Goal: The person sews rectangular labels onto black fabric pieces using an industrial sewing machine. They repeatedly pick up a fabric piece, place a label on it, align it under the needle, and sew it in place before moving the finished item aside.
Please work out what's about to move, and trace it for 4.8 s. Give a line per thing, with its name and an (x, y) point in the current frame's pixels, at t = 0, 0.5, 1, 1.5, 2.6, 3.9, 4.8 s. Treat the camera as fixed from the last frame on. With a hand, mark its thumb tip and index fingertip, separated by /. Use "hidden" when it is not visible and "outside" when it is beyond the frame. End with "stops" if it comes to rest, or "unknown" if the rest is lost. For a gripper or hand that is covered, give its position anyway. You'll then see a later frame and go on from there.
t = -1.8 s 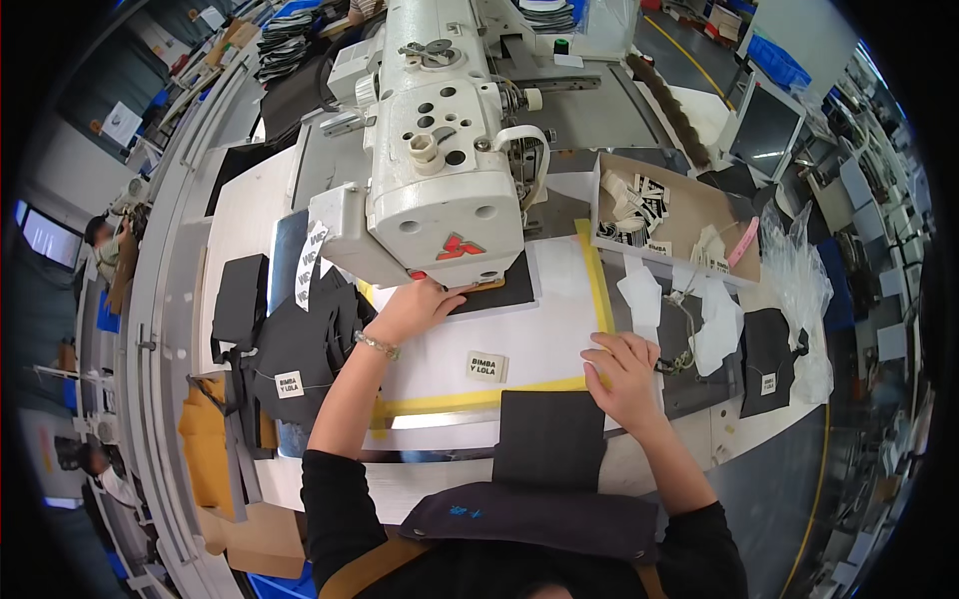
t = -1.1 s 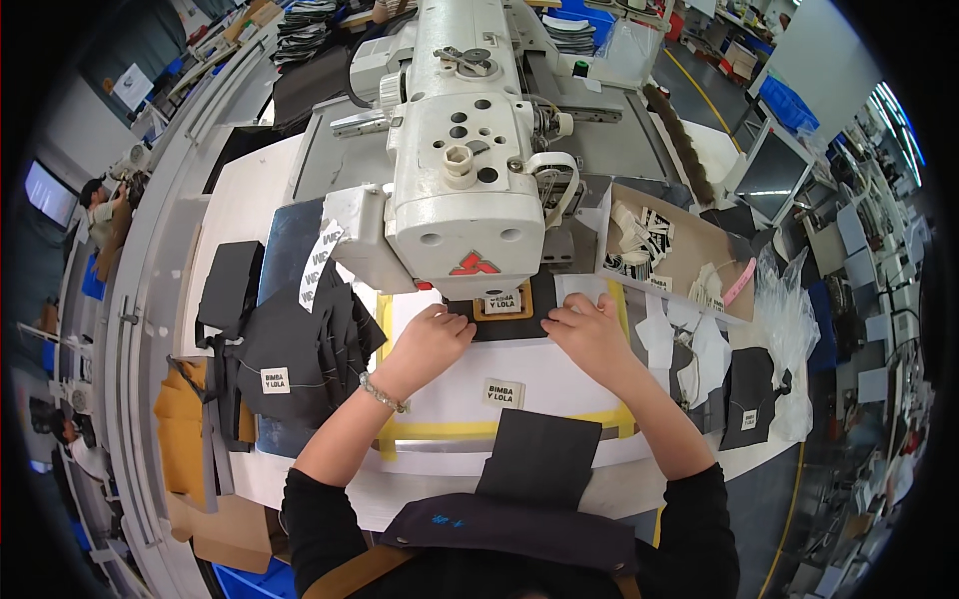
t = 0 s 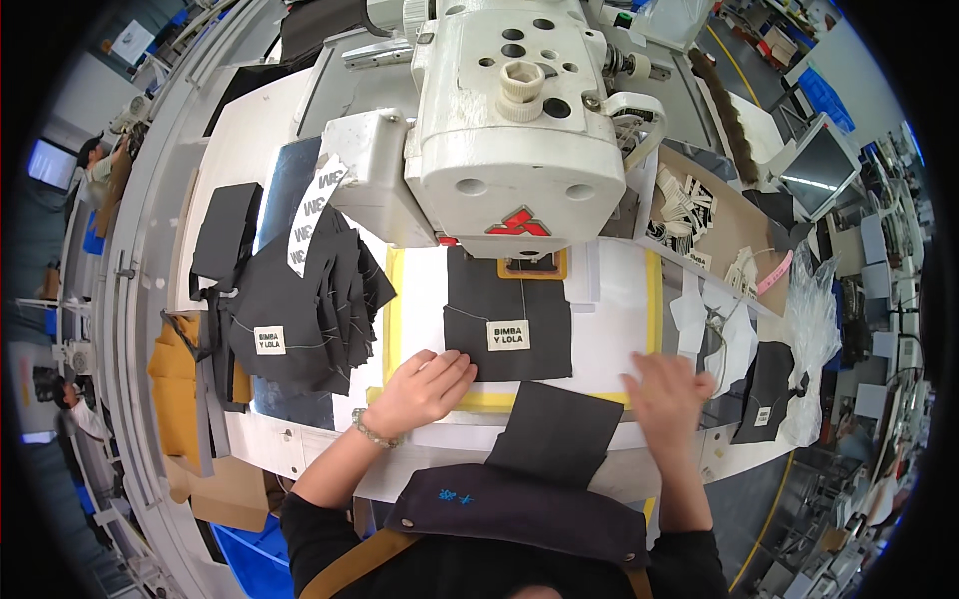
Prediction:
black fabric piece with label: (508, 317) (510, 319) (439, 342) (434, 341) (287, 314) stops
green-handled thread snips: (662, 372) (610, 345) (544, 311) (521, 296) (641, 381) (649, 403) (649, 403)
thin white backing sheet: hidden hidden hidden hidden hidden (725, 359) (745, 353)
left hand: (453, 381)/(469, 366) (448, 377)/(463, 359) (440, 431)/(451, 419) (399, 380)/(403, 365) (228, 342)/(205, 333) (529, 356)/(543, 351) (528, 349)/(544, 346)
right hand: (628, 380)/(641, 357) (692, 390)/(698, 382) (567, 320)/(540, 292) (533, 305)/(525, 284) (631, 380)/(644, 354) (712, 374)/(730, 354) (751, 351)/(754, 353)

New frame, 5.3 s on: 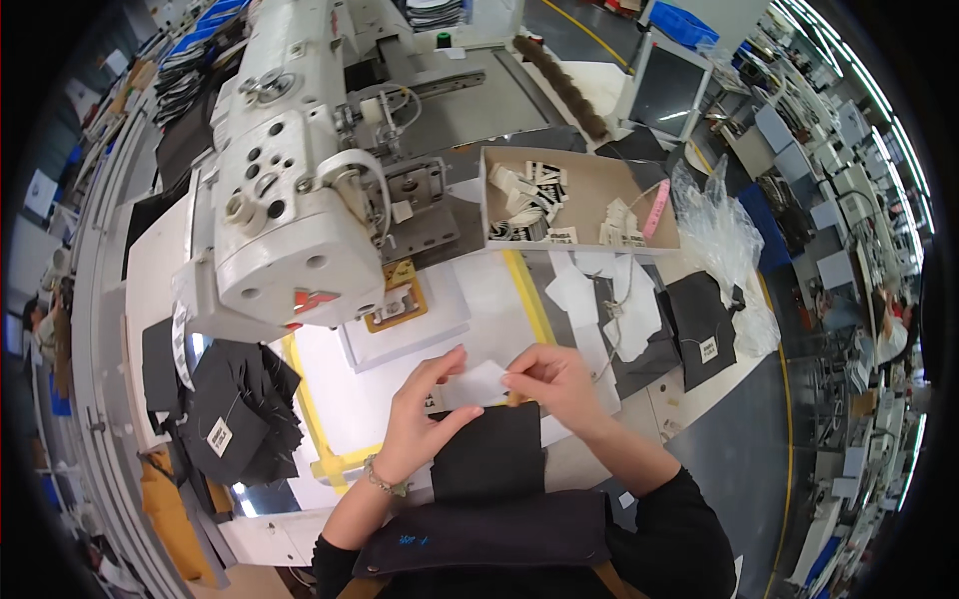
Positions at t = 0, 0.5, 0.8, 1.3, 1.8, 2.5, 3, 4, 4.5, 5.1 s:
green-handled thread snips: (540, 393) (540, 393) (540, 393) (540, 393) (540, 393) (540, 393) (540, 393) (523, 391) (514, 390) (551, 357)
thin white backing sheet: (477, 385) (447, 392) (447, 396) (454, 388) (447, 354) (412, 338) (399, 320) hidden hidden (395, 310)
left hand: (476, 400)/(467, 358) (437, 389)/(442, 370) (439, 393)/(445, 380) (439, 379)/(438, 375) (428, 362)/(425, 357) (429, 390)/(422, 341) (404, 368)/(378, 325) (443, 354)/(413, 305) (421, 343)/(414, 304) (418, 412)/(418, 394)
right hand: (505, 379)/(506, 379) (474, 368)/(465, 381) (466, 369)/(463, 387) (466, 367)/(463, 371) (483, 347)/(486, 326) (446, 348)/(435, 334) (432, 357)/(423, 318) (434, 362)/(423, 322) (528, 384)/(531, 357) (486, 394)/(480, 384)

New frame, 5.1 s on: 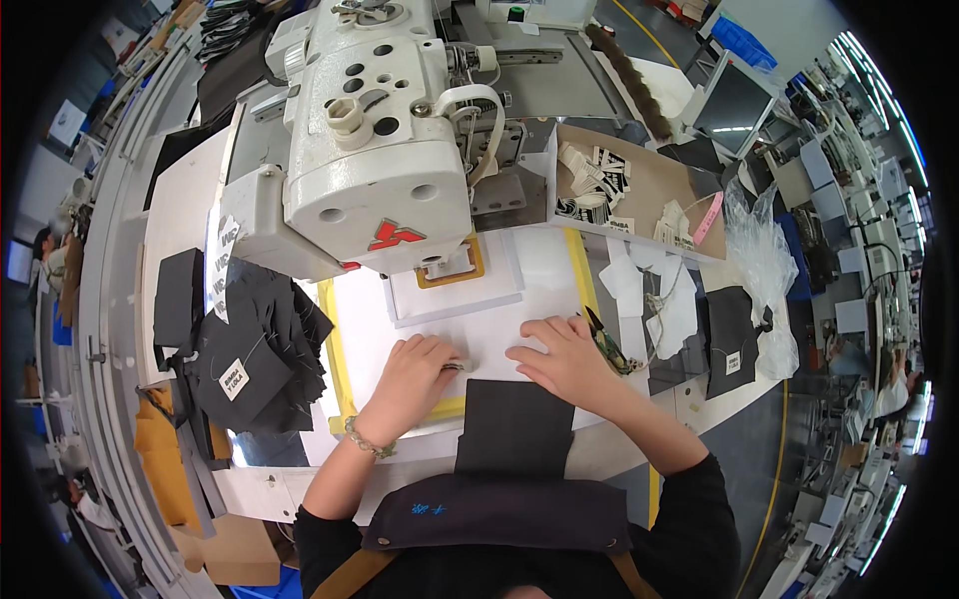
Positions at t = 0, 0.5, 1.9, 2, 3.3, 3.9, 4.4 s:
black fabric piece: (515, 430) (515, 430) (518, 429) (518, 428) (510, 359) (525, 307) (468, 280)
cream BIMBA Y LOLA label: (456, 364) (384, 350) (384, 350) (384, 350) (384, 350) (384, 350) hidden
left hand: (451, 377)/(455, 359) (448, 388)/(449, 368) (490, 402)/(500, 394) (491, 401)/(499, 393) (506, 423)/(525, 386) (462, 374)/(479, 356) (426, 337)/(440, 319)
right hand: (524, 370)/(521, 358) (528, 359)/(520, 356) (576, 406)/(570, 386) (575, 410)/(569, 386) (547, 384)/(547, 316) (567, 331)/(562, 264) (513, 301)/(505, 231)

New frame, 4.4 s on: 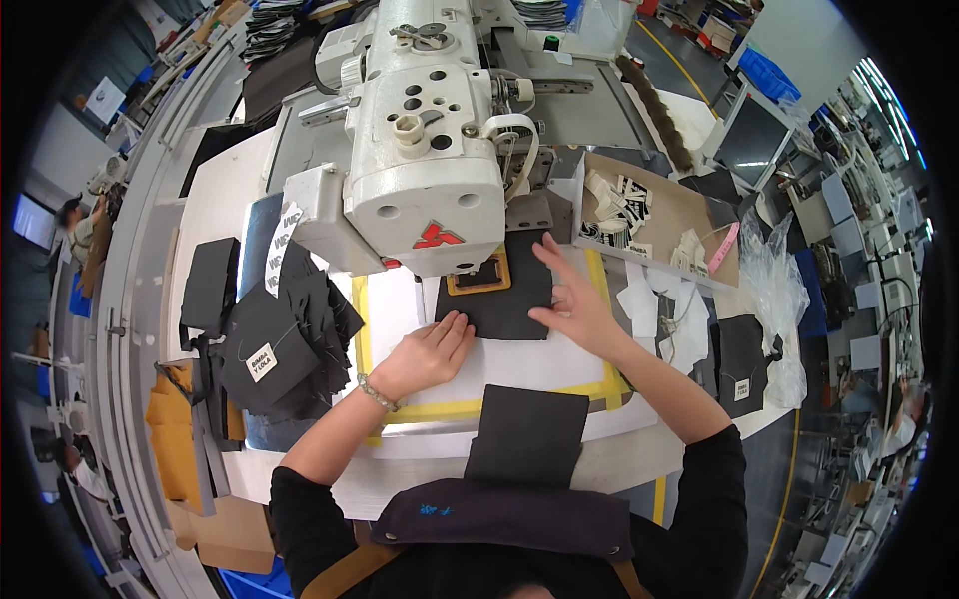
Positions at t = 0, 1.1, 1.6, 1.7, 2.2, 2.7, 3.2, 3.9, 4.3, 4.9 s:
black fabric piece: (496, 291) (470, 281) (478, 281) (477, 282) (478, 284) (477, 287) (478, 285) (479, 288) (479, 288) hidden
cream BIMBA Y LOLA label: hidden hidden hidden hidden hidden hidden (413, 354) (406, 369) (466, 398) (544, 338)
left hand: (451, 343)/(466, 327) (437, 337)/(429, 315) (436, 337)/(429, 328) (436, 337)/(429, 328) (440, 339)/(436, 323) (433, 343)/(434, 324) (408, 373)/(398, 346) (401, 378)/(399, 363) (455, 404)/(458, 389) (458, 358)/(457, 342)
right hand: (536, 314)/(533, 247) (526, 328)/(517, 301) (539, 321)/(533, 295) (542, 326)/(536, 301) (536, 335)/(535, 309) (537, 338)/(535, 311) (539, 340)/(537, 310) (497, 407)/(487, 395) (476, 410)/(477, 396) (554, 347)/(556, 333)

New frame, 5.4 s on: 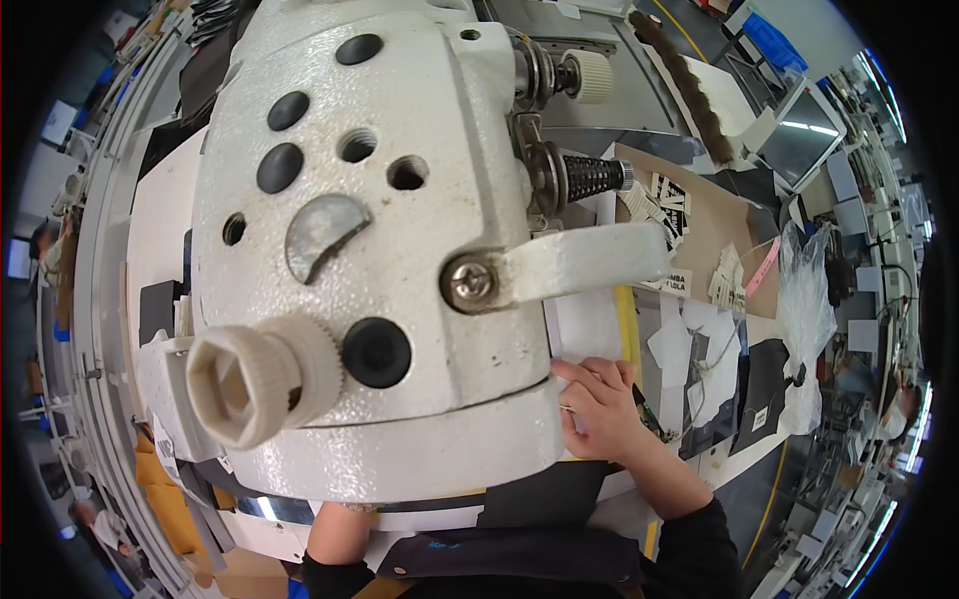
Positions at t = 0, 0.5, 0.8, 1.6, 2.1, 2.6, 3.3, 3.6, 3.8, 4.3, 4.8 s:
black fabric piece: hidden (530, 332) (533, 329) (483, 353) (473, 345) (474, 340) (476, 339) (477, 336) (478, 334) (477, 333) (470, 330)
cream BIMBA Y LOLA label: (552, 401) (549, 411) (551, 410) (550, 405) (498, 422) (472, 317) (482, 311) (481, 310) (482, 305) (475, 313) (469, 320)
left hand: (430, 412)/(421, 395) (431, 410)/(414, 393) (427, 409)/(412, 395) (427, 407)/(416, 382) (480, 431)/(473, 394) (471, 386)/(461, 346) (489, 393)/(470, 344) (493, 390)/(469, 338) (497, 387)/(472, 332) (506, 383)/(475, 326) (471, 374)/(443, 312)
right hand: (567, 411)/(569, 405) (567, 408)/(566, 403) (567, 409)/(566, 403) (567, 402)/(569, 399) (512, 417)/(509, 396) (483, 308)/(486, 303) (492, 302)/(487, 303) (489, 301)/(488, 297) (489, 299)/(489, 292) (489, 304)/(492, 293) (497, 351)/(475, 329)

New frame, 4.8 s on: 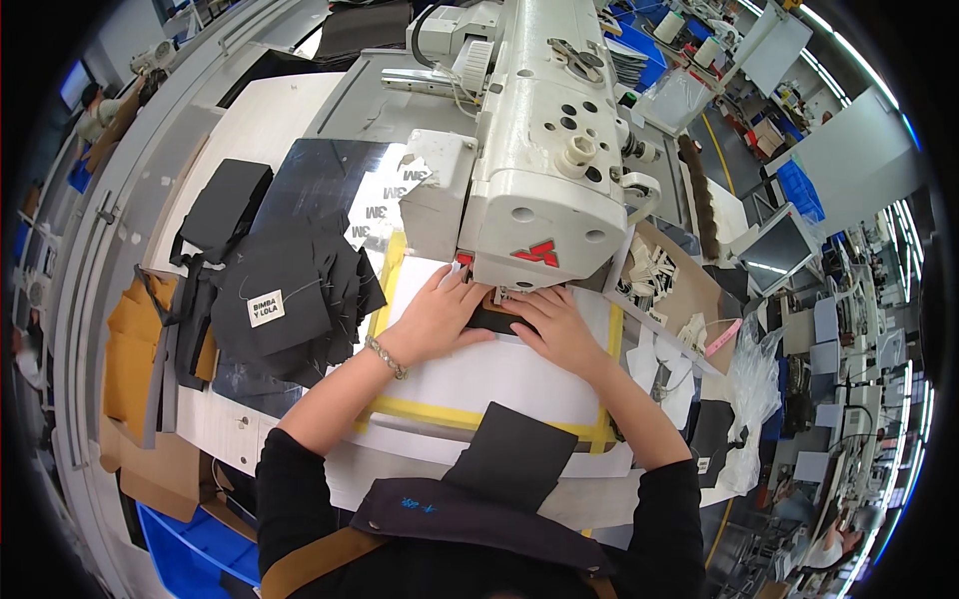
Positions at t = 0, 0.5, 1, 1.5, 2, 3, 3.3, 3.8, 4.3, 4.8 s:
black fabric piece: (506, 301) (504, 304) (503, 305) (506, 305) (501, 306) (497, 297) (497, 296) (497, 294) (482, 300) (488, 307)
left hand: (490, 339)/(489, 284) (486, 336)/(474, 279) (487, 335)/(474, 278) (482, 321)/(473, 286) (478, 319)/(473, 285) (462, 292)/(469, 272) (461, 289)/(466, 274) (462, 296)/(463, 284) (438, 306)/(454, 289) (463, 317)/(481, 302)
right hand: (516, 329)/(507, 305) (517, 334)/(506, 304) (519, 336)/(512, 307) (524, 334)/(512, 305) (524, 331)/(506, 303) (521, 315)/(506, 287) (523, 314)/(510, 291) (516, 332)/(514, 297) (483, 347)/(486, 320) (512, 340)/(508, 324)

